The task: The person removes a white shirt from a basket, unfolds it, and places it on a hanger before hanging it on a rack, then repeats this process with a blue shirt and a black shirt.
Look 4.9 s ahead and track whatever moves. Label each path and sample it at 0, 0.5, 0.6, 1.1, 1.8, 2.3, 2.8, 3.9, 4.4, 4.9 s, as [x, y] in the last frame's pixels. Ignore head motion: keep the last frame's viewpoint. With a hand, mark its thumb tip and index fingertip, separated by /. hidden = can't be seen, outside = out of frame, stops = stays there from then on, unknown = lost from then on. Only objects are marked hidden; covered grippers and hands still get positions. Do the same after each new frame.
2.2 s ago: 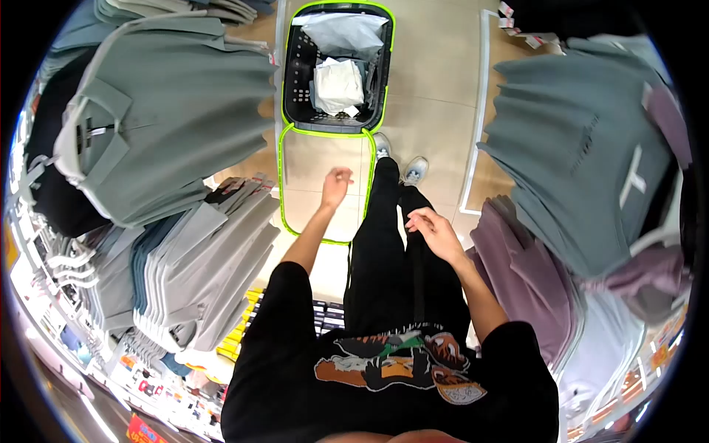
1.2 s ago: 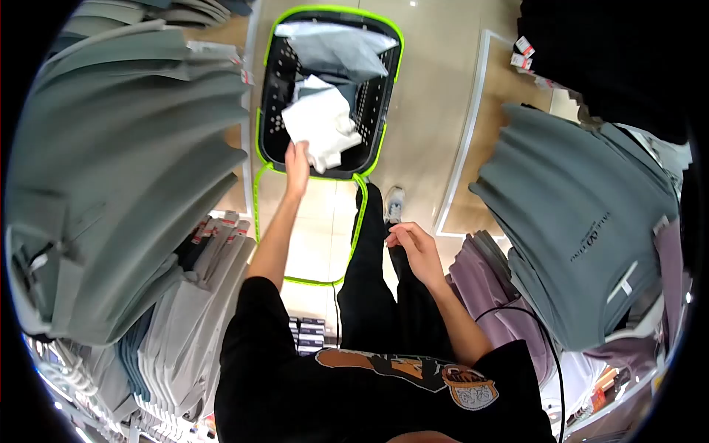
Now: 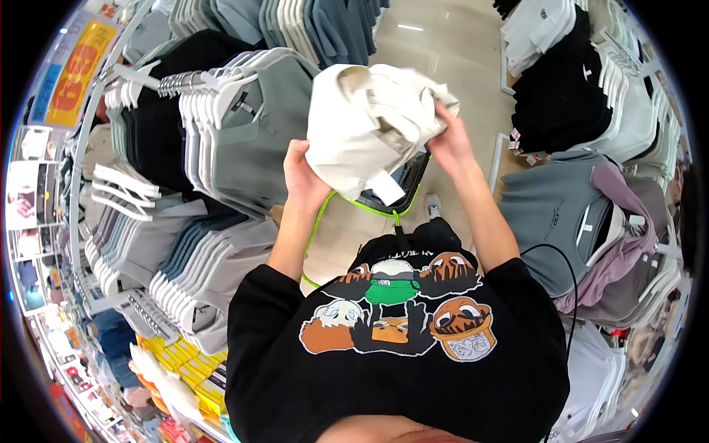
white polo shirt: [371, 127] [374, 114] [379, 110] [408, 85] [381, 94] [406, 95] [418, 112] [434, 70] [474, 51] [518, 38]
left hand: [305, 141]/[334, 123] [324, 168]/[329, 153] [330, 168]/[316, 147] [374, 120]/[359, 90] [294, 10]/[299, 6] [397, 27]/[386, 18] [407, 86]/[393, 73] [328, 19]/[338, 19] [385, 3]/[390, 10] outside
right hand: [435, 99]/[425, 87] [424, 79]/[414, 64] [420, 79]/[410, 64] [444, 61]/[433, 46] [428, 90]/[419, 90] [443, 87]/[426, 68] [435, 63]/[431, 54] [501, 37]/[497, 35] outside/[505, 2] [551, 17]/[537, 15]

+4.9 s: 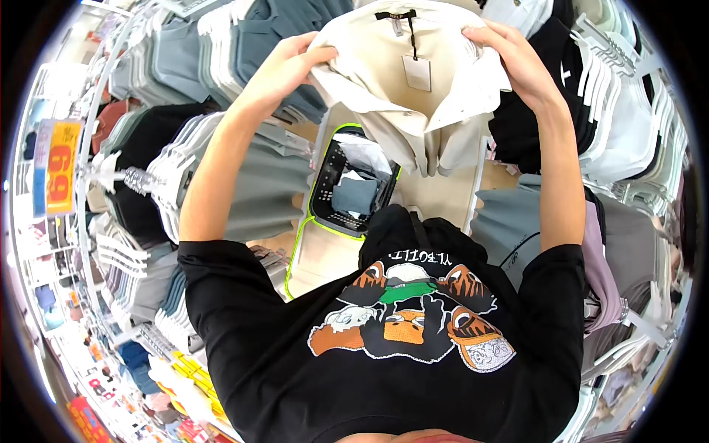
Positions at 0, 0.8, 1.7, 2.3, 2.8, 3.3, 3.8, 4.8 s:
white polo shirt: [410, 86] [383, 17] outside outside outside outside outside [263, 71]
left hand: [337, 49]/[340, 43] [348, 12]/[344, 24] [296, 20]/[299, 16] [307, 22]/[309, 20] outside [296, 1]/[296, 6] [292, 17]/[285, 19] [254, 84]/[262, 86]
right hand: [469, 29]/[453, 30] outside outside outside outside outside outside [257, 58]/[263, 58]

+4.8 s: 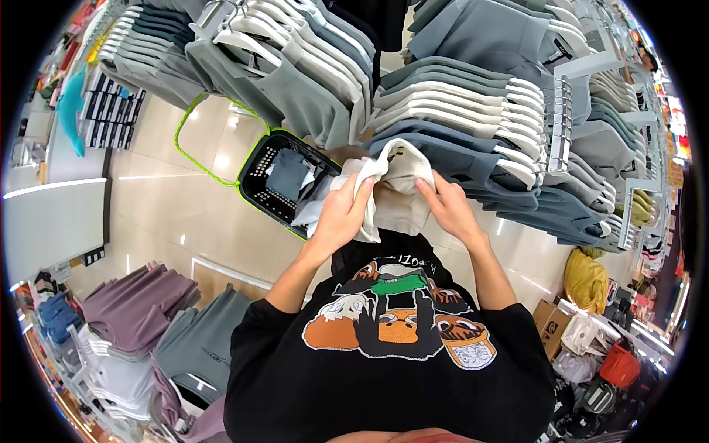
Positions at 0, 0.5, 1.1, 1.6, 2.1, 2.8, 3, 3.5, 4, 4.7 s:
white polo shirt: [393, 186] [404, 191] [418, 224] [486, 251] [551, 267] [576, 275] [586, 272] [601, 262] [577, 270] [467, 294]
left hand: [370, 179]/[370, 181] [365, 176]/[367, 162] [373, 204]/[373, 198] [467, 226]/[464, 217] [547, 233]/[553, 229] [576, 279]/[570, 275] [583, 278]/[580, 272] [599, 273]/[598, 263] [578, 273]/[577, 262] [472, 311]/[462, 297]
right hand: [420, 180]/[423, 180] [468, 174]/[463, 160] [470, 187]/[459, 168] [523, 247]/[525, 231] [562, 283]/[568, 274] [576, 287]/[575, 281] [585, 284]/[585, 279] [595, 274]/[597, 270] [578, 276]/[576, 271] [471, 308]/[463, 294]

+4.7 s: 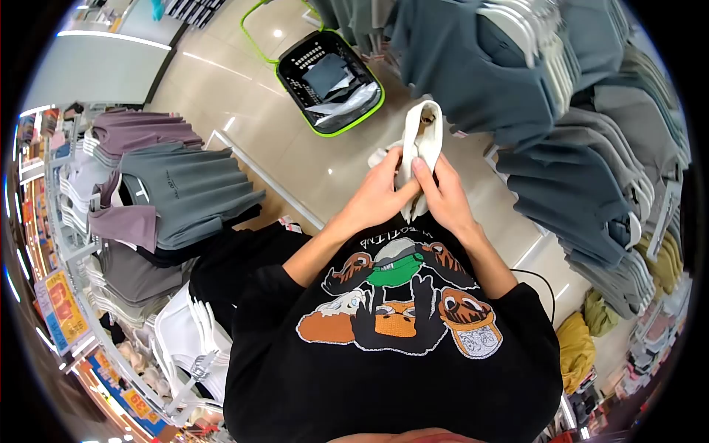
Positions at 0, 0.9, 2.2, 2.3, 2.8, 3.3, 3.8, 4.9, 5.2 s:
white polo shirt: [419, 144] [245, 10] outside outside outside outside outside outside outside
left hand: [419, 176]/[413, 154] [206, 23]/[204, 11] outside outside outside outside outside outside outside
right hand: [417, 161]/[414, 144] outside unknown

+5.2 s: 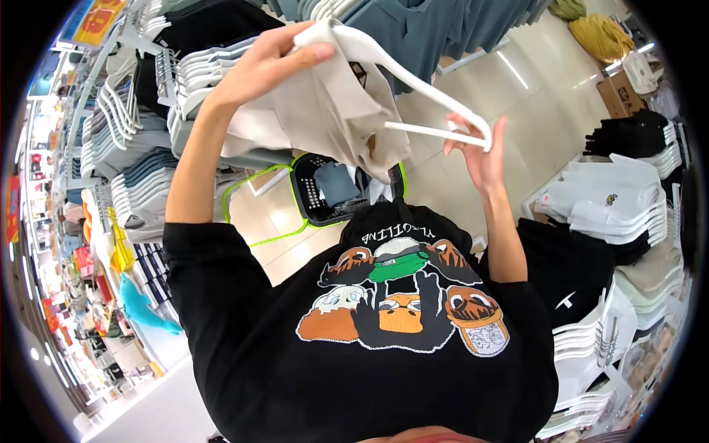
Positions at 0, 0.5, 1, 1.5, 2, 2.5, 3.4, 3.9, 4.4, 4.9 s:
white polo shirt: [321, 113] [320, 116] [376, 84] [461, 53] [503, 62] [492, 42] [423, 11] [418, 8] [410, 10] [403, 34]
white plastic hanger: [349, 47] [287, 63] [336, 44] [438, 11] [487, 33] [499, 17] outside outside outside outside
left hand: [329, 47]/[333, 40] [268, 67]/[276, 59] [318, 53]/[321, 52] [415, 26]/[406, 26] [459, 50]/[450, 51] [474, 27]/[464, 26] outside outside outside [335, 46]/[330, 52]
right hand: [505, 116]/[452, 116] [447, 92]/[434, 101] [486, 64]/[479, 72] [511, 77]/[516, 83] [528, 64]/[520, 59] [514, 49]/[509, 41] outside outside outside [453, 9]/[453, 15]

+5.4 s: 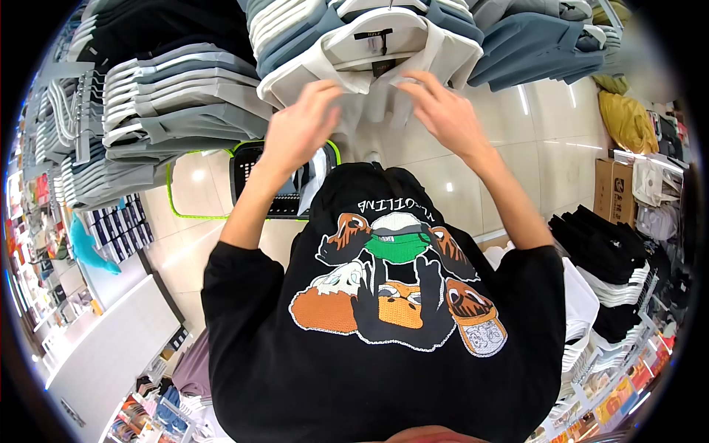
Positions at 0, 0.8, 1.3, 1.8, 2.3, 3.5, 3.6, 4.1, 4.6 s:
left hand: [332, 112]/[333, 87] [369, 74]/[364, 70] [356, 79]/[370, 68] [366, 100]/[352, 98] [362, 111]/[362, 104] [375, 121]/[375, 106] [380, 125]/[379, 108] [377, 123]/[377, 107] [374, 107]/[372, 96]
right hand: [417, 106]/[406, 84] [400, 93]/[403, 82] [389, 102]/[384, 96] [373, 125]/[375, 117] [383, 128]/[387, 121] [389, 118]/[392, 108] [392, 118]/[395, 107] [391, 119]/[388, 107] [387, 113]/[387, 103]

